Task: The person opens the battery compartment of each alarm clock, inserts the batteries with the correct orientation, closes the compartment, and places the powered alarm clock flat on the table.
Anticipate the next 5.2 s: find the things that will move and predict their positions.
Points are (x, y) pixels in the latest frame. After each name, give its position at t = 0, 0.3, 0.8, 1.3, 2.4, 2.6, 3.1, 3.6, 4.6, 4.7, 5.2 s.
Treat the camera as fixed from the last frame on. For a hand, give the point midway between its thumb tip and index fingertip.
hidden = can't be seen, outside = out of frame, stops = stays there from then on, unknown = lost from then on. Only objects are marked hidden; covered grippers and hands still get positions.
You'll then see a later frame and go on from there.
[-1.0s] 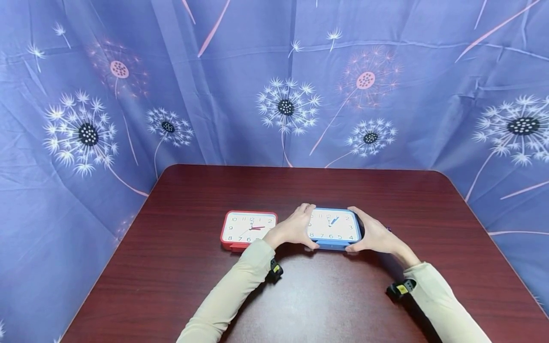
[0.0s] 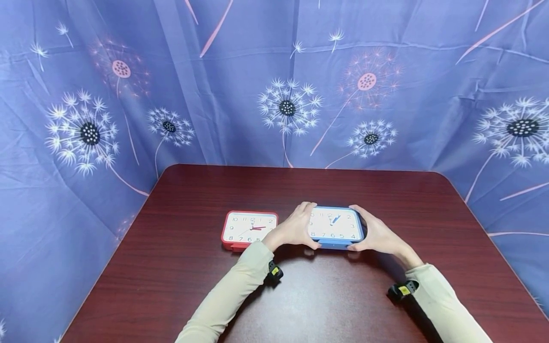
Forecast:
left hand: (321, 224) (321, 224) (321, 225) (322, 228) (322, 225) (322, 225) (329, 225) (334, 225) (332, 228) stops
right hand: (350, 226) (350, 226) (351, 226) (354, 226) (358, 223) (357, 222) (355, 221) (351, 222) (348, 220) (347, 223) (338, 231)

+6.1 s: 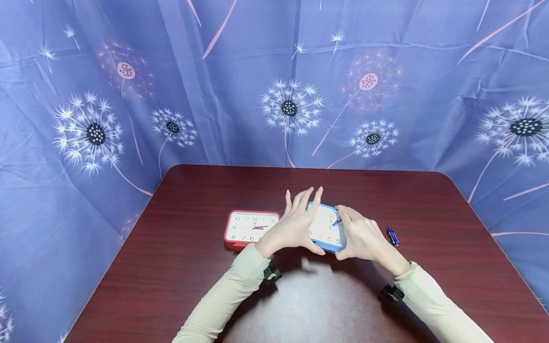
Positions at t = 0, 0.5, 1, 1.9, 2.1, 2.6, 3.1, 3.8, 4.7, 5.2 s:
blue alarm clock: (325, 229) (324, 227) (322, 223) (327, 217) (328, 217) (331, 217) (333, 223) (337, 229) stops
black battery cover: hidden hidden hidden hidden hidden hidden (321, 234) (329, 237) (333, 240) (334, 235)
left hand: (326, 221) (314, 217) (313, 212) (328, 212) (332, 218) (331, 219) (331, 225) (331, 230) (331, 231) (323, 229)
right hand: (339, 230) (337, 231) (333, 229) (334, 223) (335, 223) (332, 223) (347, 208) (346, 220) (349, 231) (350, 230)

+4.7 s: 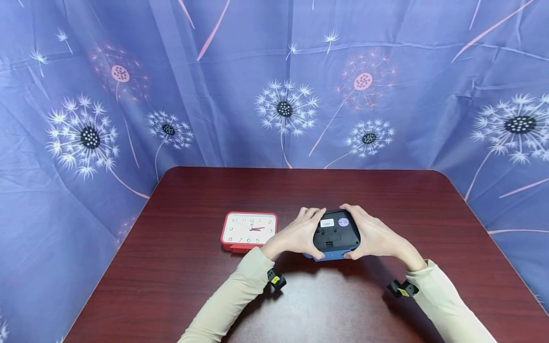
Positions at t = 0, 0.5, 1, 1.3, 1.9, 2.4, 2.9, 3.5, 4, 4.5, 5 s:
left hand: (328, 231) (319, 229) (315, 231) (315, 232) (314, 235) (314, 236) (315, 236) (326, 232) stops
right hand: (346, 231) (346, 230) (342, 230) (341, 233) (340, 234) (340, 235) (338, 230) (327, 237) stops

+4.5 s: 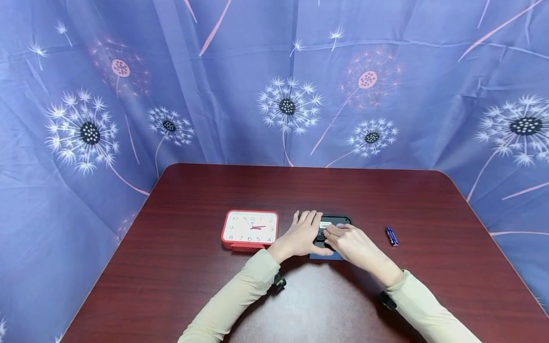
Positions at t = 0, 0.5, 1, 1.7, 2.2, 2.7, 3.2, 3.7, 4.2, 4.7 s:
black battery cover: (322, 239) (324, 240) (325, 233) (336, 227) (362, 213) (368, 235) (363, 241) (363, 240) (367, 244) (367, 244)
right hand: (330, 239) (329, 240) (335, 238) (340, 230) (368, 213) (377, 238) (371, 247) (367, 245) (384, 224) (391, 233)

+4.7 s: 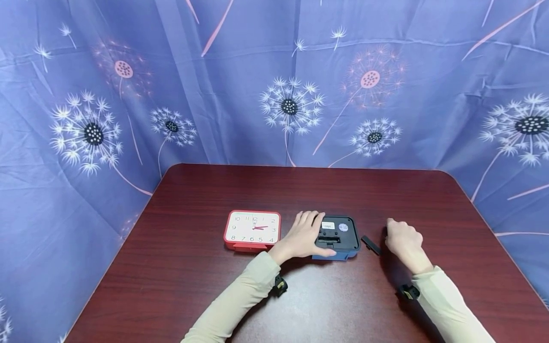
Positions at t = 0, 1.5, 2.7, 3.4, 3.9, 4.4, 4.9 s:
blue AA battery: hidden (355, 217) (336, 234) (331, 238) stops
right hand: (394, 233) (356, 216) (339, 235) (336, 233) (337, 237) (336, 240) (339, 237)

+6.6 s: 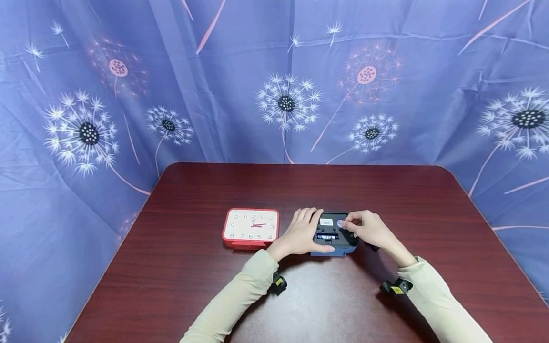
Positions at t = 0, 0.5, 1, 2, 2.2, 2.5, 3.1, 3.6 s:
black battery cover: (373, 247) (373, 247) (365, 240) (366, 228) (363, 221) (361, 218) (348, 221) (334, 231)
right hand: (345, 227) (366, 243) (367, 247) (376, 233) (372, 225) (364, 220) (353, 223) (341, 233)

